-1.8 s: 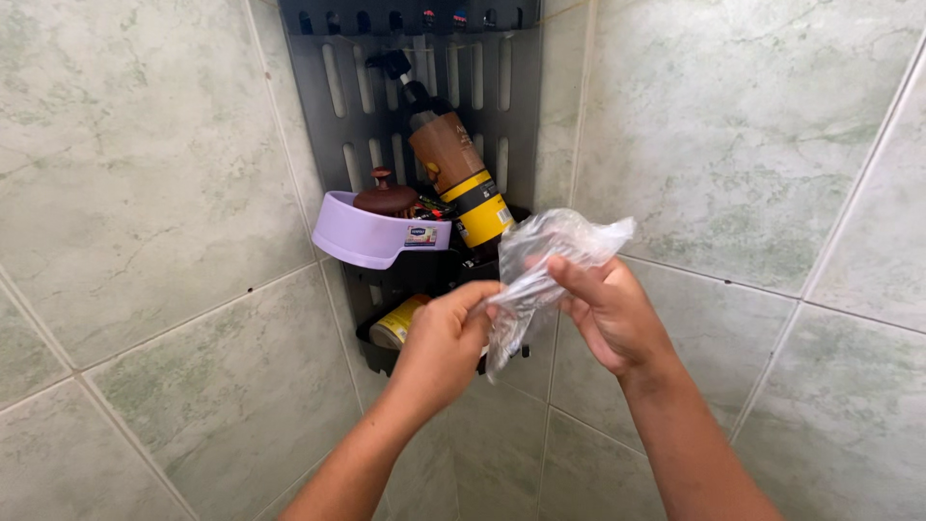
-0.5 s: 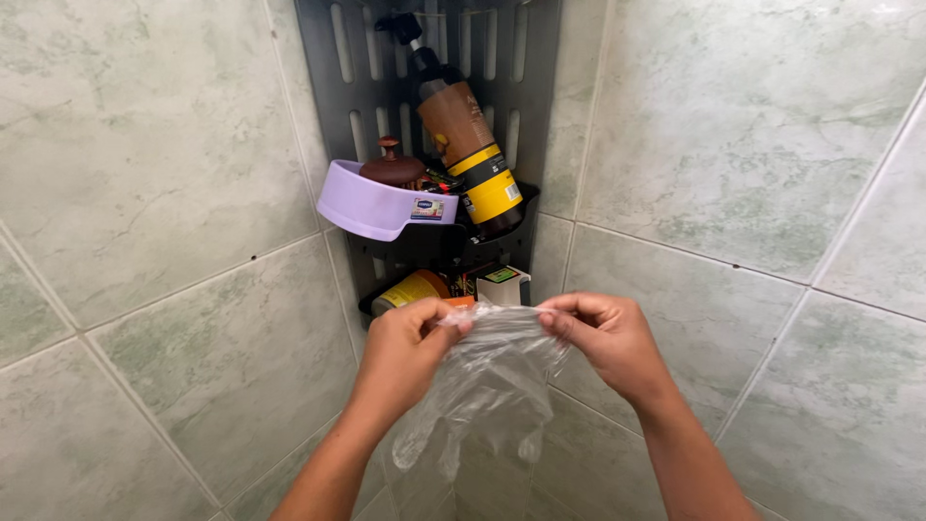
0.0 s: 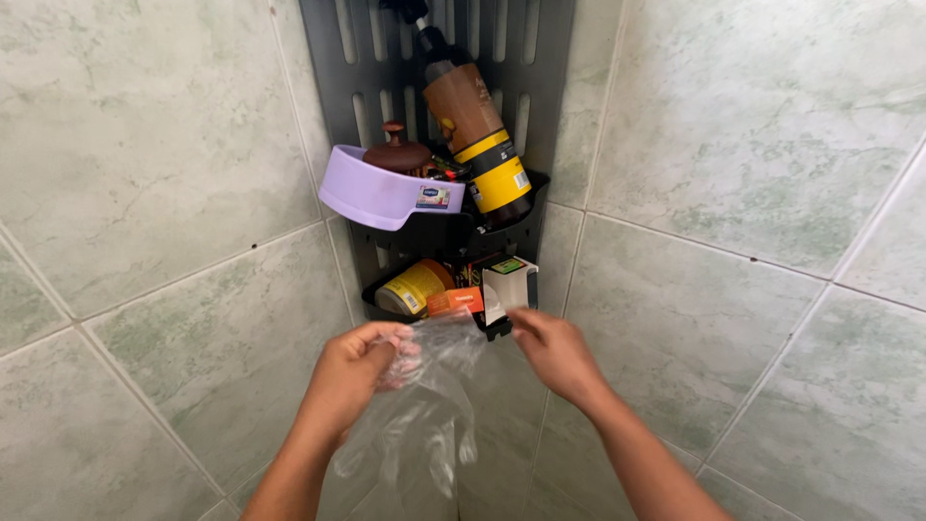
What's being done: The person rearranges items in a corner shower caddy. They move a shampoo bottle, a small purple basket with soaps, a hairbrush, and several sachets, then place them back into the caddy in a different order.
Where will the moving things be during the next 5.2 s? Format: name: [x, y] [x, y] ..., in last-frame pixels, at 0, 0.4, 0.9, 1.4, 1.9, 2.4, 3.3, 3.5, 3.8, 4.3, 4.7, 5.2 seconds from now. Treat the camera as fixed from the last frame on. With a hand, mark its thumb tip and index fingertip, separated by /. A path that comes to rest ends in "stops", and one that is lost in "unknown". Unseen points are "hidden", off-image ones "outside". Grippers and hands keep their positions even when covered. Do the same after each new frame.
clear plastic glove: [417, 398] [427, 410] [446, 409] [497, 370] [500, 356] [506, 353] [521, 369] [521, 355] [520, 346] [492, 278] [502, 306] [442, 301]
folded white plastic glove: hidden hidden hidden hidden [532, 287] [609, 312] [556, 317] [585, 296] [544, 310] [468, 301] [475, 323] [444, 303]
left hand: [392, 344]/[411, 339] [403, 358]/[419, 369] [428, 360]/[443, 366] [476, 312]/[497, 321] [473, 312]/[491, 318] [474, 301]/[482, 303] [483, 305]/[518, 297] [472, 300]/[513, 289] [462, 299]/[514, 277] [479, 314]/[468, 267] [470, 311]/[476, 274] [444, 311]/[447, 276]
right hand: [516, 333]/[511, 313] [488, 311]/[488, 293] [488, 324]/[487, 310] [484, 303]/[483, 294] [563, 310]/[558, 306] [649, 320]/[634, 328] [574, 327]/[581, 300] [597, 315]/[614, 301] [556, 331]/[584, 330] [488, 360]/[487, 338] [560, 298]/[573, 241] [468, 352]/[462, 333]

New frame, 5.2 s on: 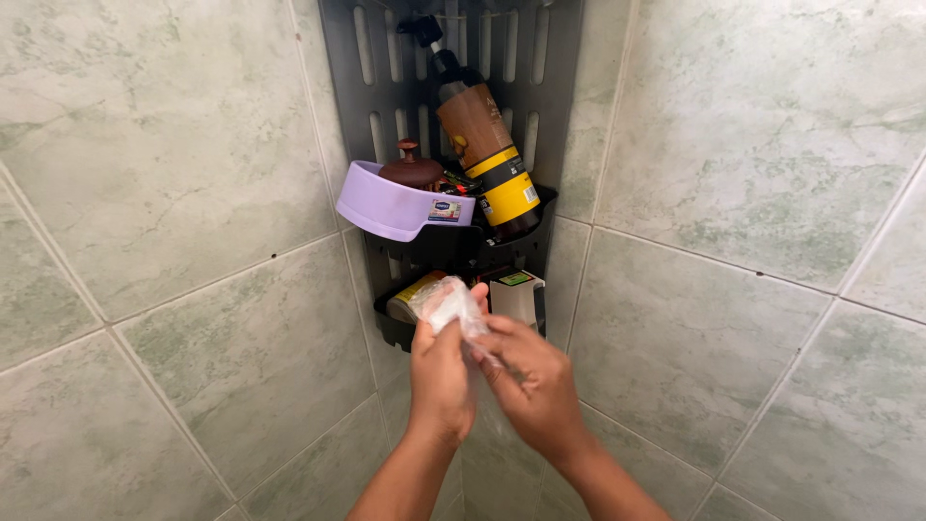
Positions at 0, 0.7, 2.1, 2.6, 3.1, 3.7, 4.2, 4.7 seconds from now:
clear plastic glove: [454, 308] [516, 329] [483, 355] [479, 355] [506, 367] [508, 364] [530, 365] [527, 362]
folded white plastic glove: [456, 310] [507, 312] [476, 341] [474, 340] hidden hidden hidden hidden
left hand: [456, 318]/[459, 284] [484, 323]/[470, 285] [474, 296]/[479, 282] [481, 309]/[489, 296] [503, 354]/[527, 353] [525, 348]/[536, 335] [540, 366]/[540, 360] [524, 344]/[523, 336]
right hand: [480, 357]/[473, 339] [516, 327]/[513, 286] [507, 361]/[517, 322] [475, 413]/[463, 396] [505, 340]/[503, 333] [520, 334]/[522, 329] [555, 319]/[555, 315] [522, 344]/[501, 326]

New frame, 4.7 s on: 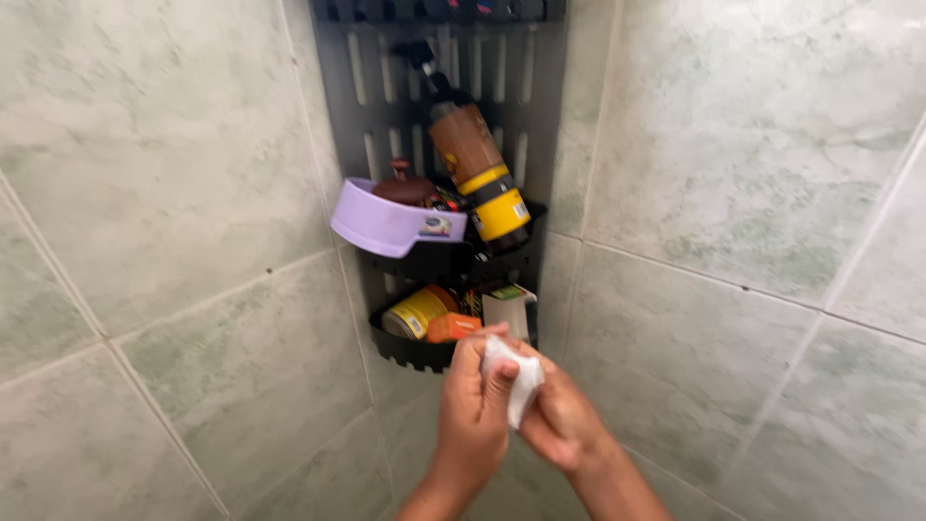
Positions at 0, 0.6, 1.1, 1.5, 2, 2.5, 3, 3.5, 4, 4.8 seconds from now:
clear plastic glove: [515, 376] [460, 327] [494, 304] [495, 300] [530, 304] [761, 227] [799, 251] [750, 248] [736, 164] [627, 68]
left hand: [509, 359]/[510, 351] [439, 324]/[437, 312] [492, 328]/[475, 300] [485, 320]/[462, 301] [514, 323]/[492, 307] [456, 263]/[452, 229] outside outside outside outside
right hand: [511, 358]/[492, 340] [475, 353]/[463, 316] [513, 308]/[497, 284] [486, 309]/[492, 282] [527, 303]/[527, 283] [758, 225]/[739, 208] [791, 246]/[779, 226] [753, 248]/[732, 229] [727, 178]/[712, 151] [613, 83]/[610, 58]

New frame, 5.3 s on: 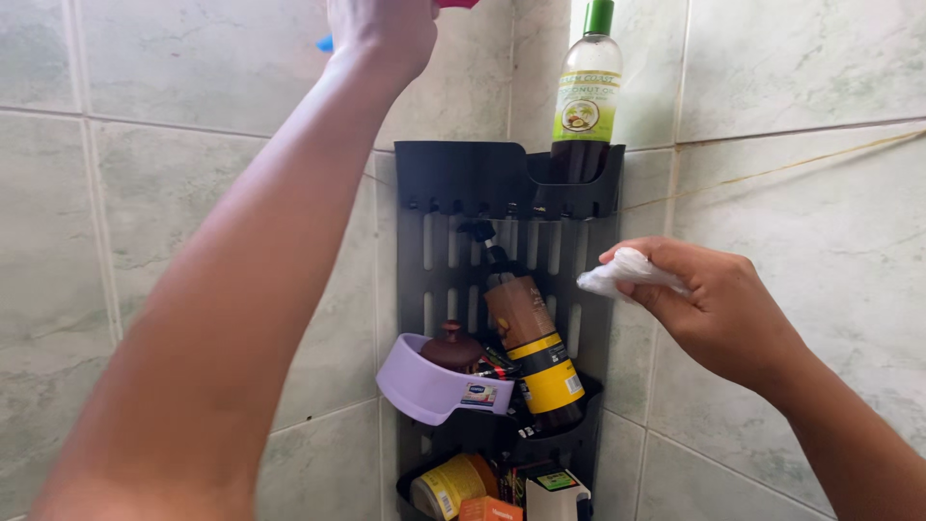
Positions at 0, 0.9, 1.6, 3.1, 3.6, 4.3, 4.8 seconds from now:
clear plastic glove: [628, 275] [512, 395] outside outside [656, 423] [613, 192] [584, 193]
blue comb and red hair pick: [468, 165] [400, 404] outside [418, 492] [433, 468] stops
right hand: [626, 287]/[613, 258] [508, 394]/[495, 376] outside outside [650, 433]/[638, 423] [600, 213]/[599, 194] [573, 192]/[576, 187]

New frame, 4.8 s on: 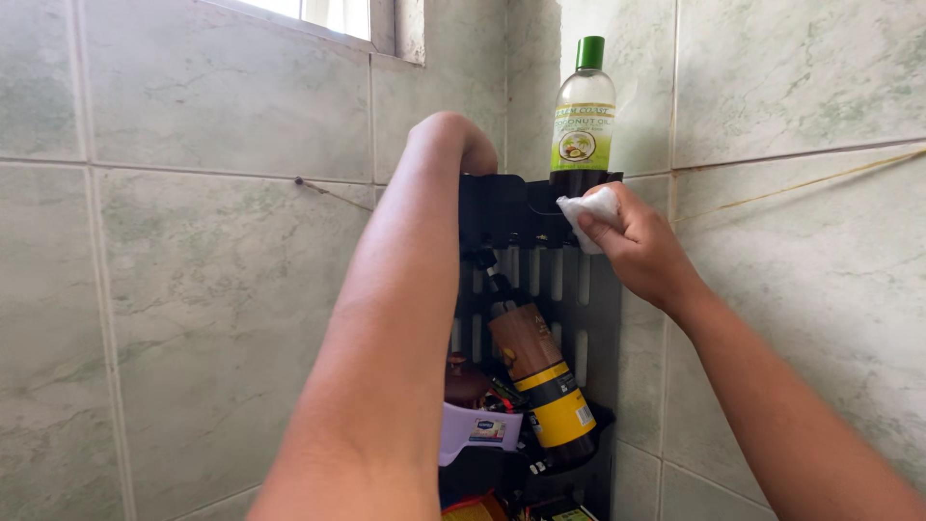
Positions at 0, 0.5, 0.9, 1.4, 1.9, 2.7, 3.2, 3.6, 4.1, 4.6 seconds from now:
clear plastic glove: [589, 214] [562, 185] [562, 192] [562, 196] [564, 198] [566, 121] [658, 63] [655, 107] [606, 82] [592, 100]
black Dexe sachet: hidden hidden hidden hidden hidden [546, 65] [622, 36] [613, 83] [565, 62] [555, 82]
left hand: [474, 170]/[470, 177] [472, 178]/[466, 181] [472, 181]/[466, 183] [472, 183]/[465, 183] [474, 185]/[467, 181] [502, 68]/[497, 58] [466, 184]/[448, 166] [482, 199]/[466, 196] [476, 197]/[467, 196] [458, 144]/[456, 146]
right hand: [578, 213]/[580, 208] [551, 187]/[553, 182] [553, 193]/[551, 185] [552, 197]/[552, 191] [556, 200]/[555, 193] [553, 134]/[554, 119] [654, 84]/[641, 60] [648, 120]/[638, 90] [605, 92]/[608, 76] [595, 107]/[590, 92]

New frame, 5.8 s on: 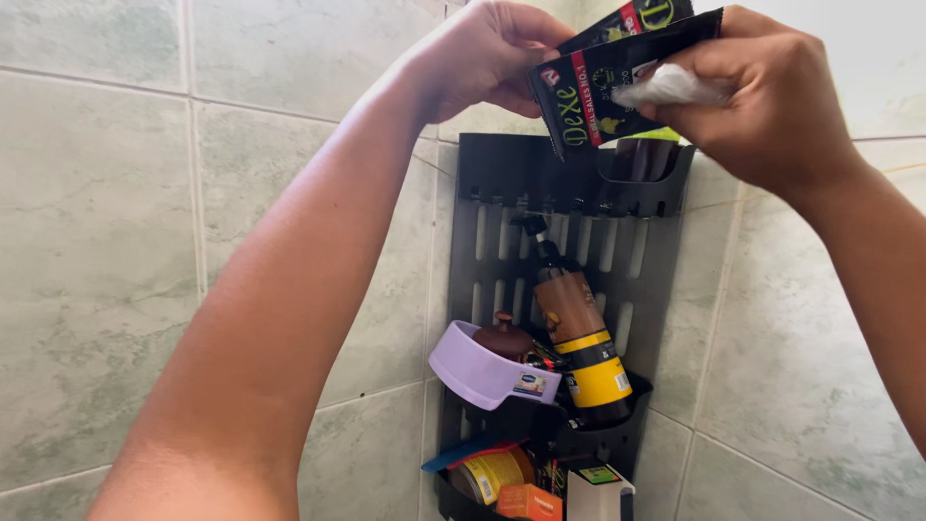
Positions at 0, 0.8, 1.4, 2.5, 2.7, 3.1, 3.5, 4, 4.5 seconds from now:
clear plastic glove: [670, 90] [798, 57] [808, 94] [668, 61] [586, 139] [560, 226] [590, 246] [551, 286] [601, 249]
black Dexe sachet: [622, 90] [719, 61] [746, 88] [606, 29] [536, 110] [512, 203] [498, 253] [500, 266] [542, 227]
black Dexe sachet: [625, 26] [707, 47] [745, 54] [528, 1] [478, 78] [454, 183] [451, 220] [458, 237] [480, 266]
black Dexe sachet: hidden hidden hidden [499, 98] [479, 157] [471, 242] [461, 272] [457, 284] [461, 293]
left hand: [554, 55]/[583, 44] [599, 152]/[577, 151] [579, 150]/[568, 156] [492, 129]/[429, 103] [494, 177]/[480, 159] [498, 238]/[484, 206] [488, 252]/[488, 231] [501, 264]/[483, 250] [432, 265]/[479, 252]
right hand: [647, 111]/[660, 79] [778, 75]/[788, 61] [782, 106]/[792, 86] [636, 64]/[633, 55] [562, 127]/[562, 111] [539, 220]/[535, 208] [569, 241]/[567, 221] [534, 292]/[536, 270] [569, 262]/[576, 246]

